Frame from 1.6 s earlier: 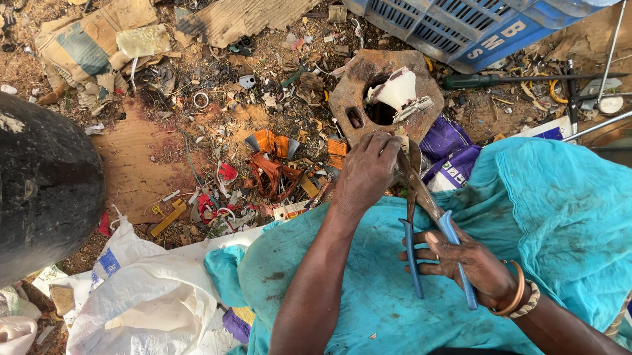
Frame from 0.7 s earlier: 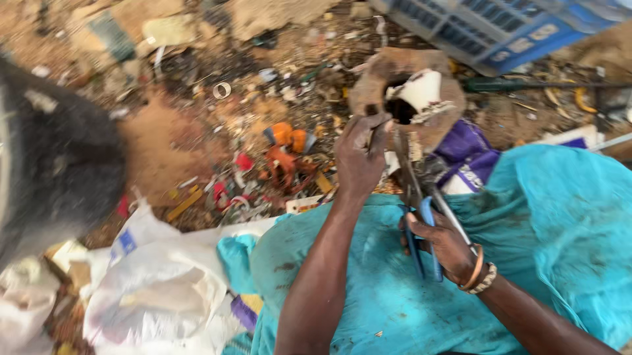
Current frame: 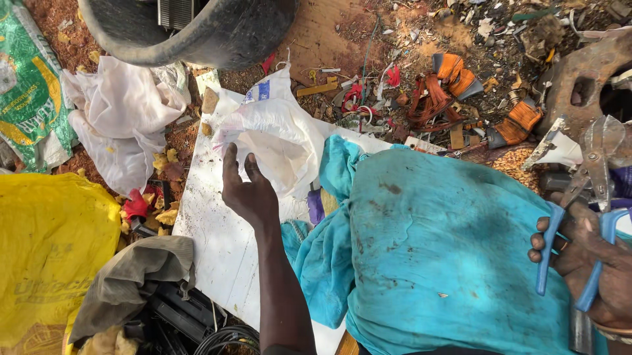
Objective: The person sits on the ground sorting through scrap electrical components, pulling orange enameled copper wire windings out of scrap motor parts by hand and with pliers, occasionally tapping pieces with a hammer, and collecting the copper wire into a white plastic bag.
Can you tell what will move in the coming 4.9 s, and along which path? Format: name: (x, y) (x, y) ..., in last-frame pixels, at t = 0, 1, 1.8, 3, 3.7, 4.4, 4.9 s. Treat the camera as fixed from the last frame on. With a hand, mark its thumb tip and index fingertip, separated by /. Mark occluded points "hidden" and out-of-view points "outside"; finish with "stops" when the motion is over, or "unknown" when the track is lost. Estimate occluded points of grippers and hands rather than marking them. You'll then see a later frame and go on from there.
blue-handled pliers: (585, 202) (561, 256) (545, 264) stops
broken white plastic coil housing: (563, 150) (563, 150) (563, 172) (580, 148) (615, 188) outside hidden
left hand: (248, 156)/(232, 144) (562, 152)/(592, 109) (596, 135)/(612, 104) (600, 162)/(623, 144) (628, 223)/outside (611, 276)/outside (534, 103)/(529, 84)
right hand: (574, 224)/(545, 201) (542, 292)/(543, 250) (611, 222)/outside outside outside outside outside

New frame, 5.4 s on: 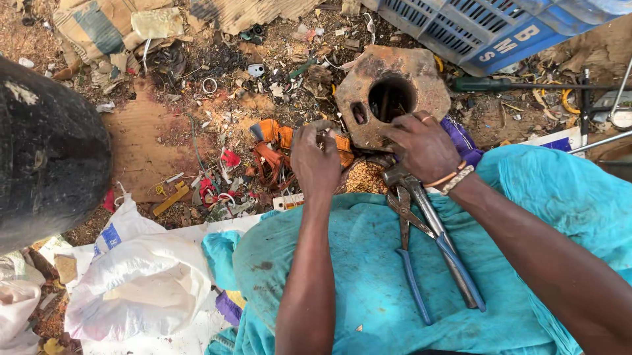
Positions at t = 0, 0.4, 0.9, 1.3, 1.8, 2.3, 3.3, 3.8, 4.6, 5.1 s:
white plastic bag: (138, 281) (138, 281) (138, 281) (138, 281) (138, 281) (138, 281) (138, 281) (131, 287) (177, 199) (173, 202)
dark copper wire bundle: (271, 165) (271, 165) (271, 165) (271, 165) (330, 130) (401, 131) (148, 294) (148, 294) (181, 203) (178, 199)
ferrite core wound with orange copper wire: (343, 149) (342, 146) (247, 151) (216, 161) (216, 158) (288, 143) (379, 147) (415, 200) (420, 205) (391, 180)
left hand: (332, 138)/(327, 128) (357, 153)/(334, 127) (218, 140)/(207, 131) (173, 159)/(181, 151) (184, 161)/(187, 156) (272, 121)/(266, 113) (325, 142)/(317, 119) (186, 272)/(178, 274) (166, 226)/(116, 215) (380, 157)/(377, 151)
right hand: (393, 148)/(390, 131) (433, 123)/(441, 105) (376, 158)/(379, 142) (302, 177)/(279, 157) (346, 129)/(341, 122) (424, 139)/(416, 122) (371, 138)/(361, 143) (412, 195)/(400, 189) (417, 218)/(403, 199) (392, 190)/(385, 172)

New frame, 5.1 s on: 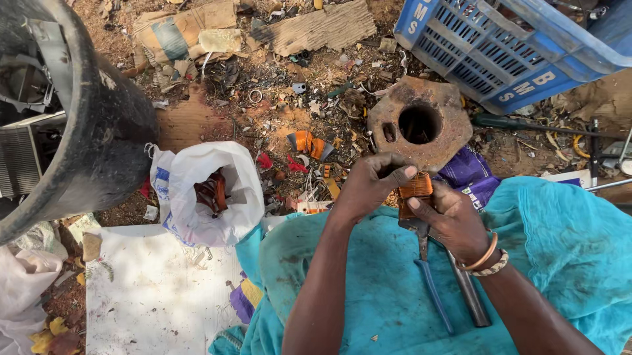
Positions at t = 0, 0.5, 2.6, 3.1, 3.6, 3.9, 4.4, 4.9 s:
ferrite core wound with orange copper wire: (416, 191) (423, 183) (377, 166) (370, 163) (401, 161) (420, 165) (428, 172) (416, 176)
left hand: (409, 168)/(405, 164) (414, 172)/(412, 169) (357, 145)/(356, 147) (352, 144)/(347, 144) (377, 151)/(378, 143) (408, 160)/(406, 151) (416, 163)/(417, 160) (413, 166)/(410, 158)
right hand: (416, 201)/(409, 186) (427, 189)/(426, 182) unknown

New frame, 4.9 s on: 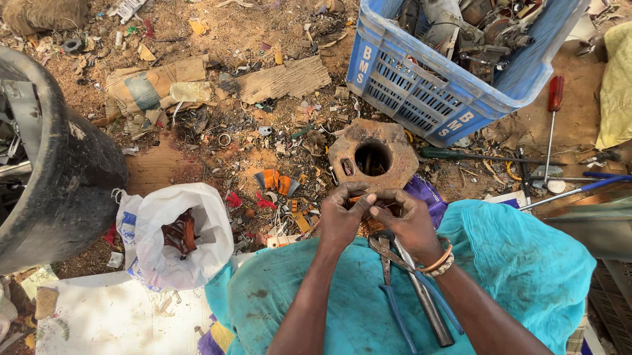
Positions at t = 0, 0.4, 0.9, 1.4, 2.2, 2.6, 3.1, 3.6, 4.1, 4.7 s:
ferrite core wound with orange copper wire: (373, 205) (375, 199) (370, 204) (381, 211) (383, 194) (368, 184) (378, 197) (379, 205) stops
left hand: (370, 196)/(367, 189) (374, 195)/(371, 188) (364, 194)/(361, 186) (369, 191)/(368, 194) (364, 178)/(362, 180) (364, 186)/(360, 175) (365, 190)/(365, 185) (372, 197)/(374, 188) (376, 202)/(372, 197) (374, 199)/(375, 196)
right hand: (377, 209)/(377, 197) (385, 207)/(386, 202) (373, 206)/(377, 202) (383, 206)/(387, 202) (439, 157)/(430, 130) (367, 185)/(381, 151) (395, 207)/(391, 195) (390, 210)/(387, 196) (384, 215)/(388, 197) (387, 209)/(390, 198)

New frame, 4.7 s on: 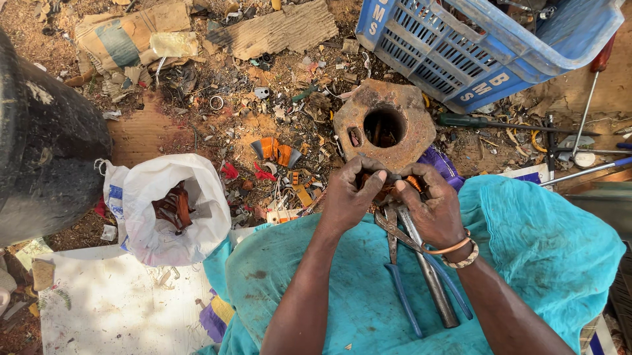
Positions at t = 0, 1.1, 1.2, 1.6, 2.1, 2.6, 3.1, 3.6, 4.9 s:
blue-handled pliers: (407, 258) (407, 258) (407, 258) (407, 258) (407, 258) (407, 258) (407, 258) (407, 258) (431, 252)
ferrite core wound with orange copper wire: (393, 185) (386, 184) (392, 177) (386, 178) (375, 173) (388, 176) (383, 175) (376, 180) (349, 157)
left hand: (384, 175)/(385, 171) (362, 165)/(374, 157) (375, 173)/(383, 162) (385, 176)/(383, 163) (353, 160)/(350, 155) (376, 178)/(374, 159) (362, 165)/(363, 150) (390, 190)/(384, 167) (355, 173)/(335, 144)
right hand: (399, 186)/(402, 174) (409, 188)/(412, 170) (415, 185)/(414, 170) (403, 188)/(404, 174) (398, 175)/(398, 166) (417, 173)/(414, 163) (404, 180)/(410, 169) (397, 188)/(395, 174) (444, 247)/(445, 239)

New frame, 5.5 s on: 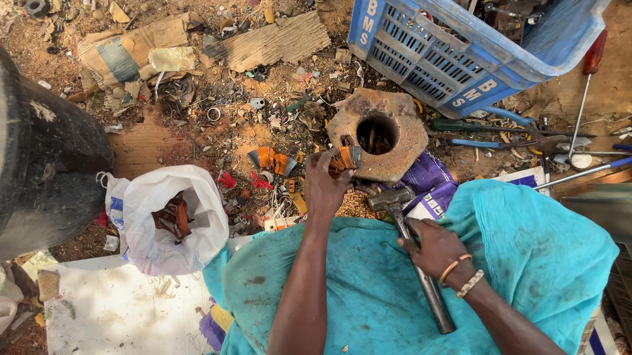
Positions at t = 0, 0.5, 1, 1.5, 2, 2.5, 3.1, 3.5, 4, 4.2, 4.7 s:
steel hammer: (410, 245) (420, 239) (385, 192) (389, 193) (401, 190) (412, 196) (426, 208) (423, 204) (423, 204) (423, 204) hidden
ferrite core wound with orange copper wire: (344, 159) (351, 161) (343, 157) (343, 157) (346, 159) (349, 158) (349, 164) (363, 175) (351, 176) (338, 175) (354, 165)
dark grey ferrite fragment: hidden hidden hidden hidden hidden hidden hidden (382, 173) (382, 176) (406, 173) (119, 96)
left hand: (348, 175)/(334, 150) (349, 176)/(346, 146) (348, 178)/(329, 140) (347, 178)/(328, 142) (348, 175)/(328, 143) (348, 177)/(328, 142) (362, 173)/(339, 149) (367, 173)/(364, 161) (360, 162)/(361, 156) (340, 153)/(341, 151) (355, 150)/(357, 140)
right hand: (405, 237)/(412, 214) (416, 239)/(413, 216) (389, 207)/(396, 168) (392, 206)/(397, 170) (402, 207)/(408, 170) (409, 210)/(416, 174) (424, 206)/(421, 184) (387, 186)/(392, 165) (393, 176)/(391, 170) (418, 172)/(414, 167) (342, 173)/(358, 104)

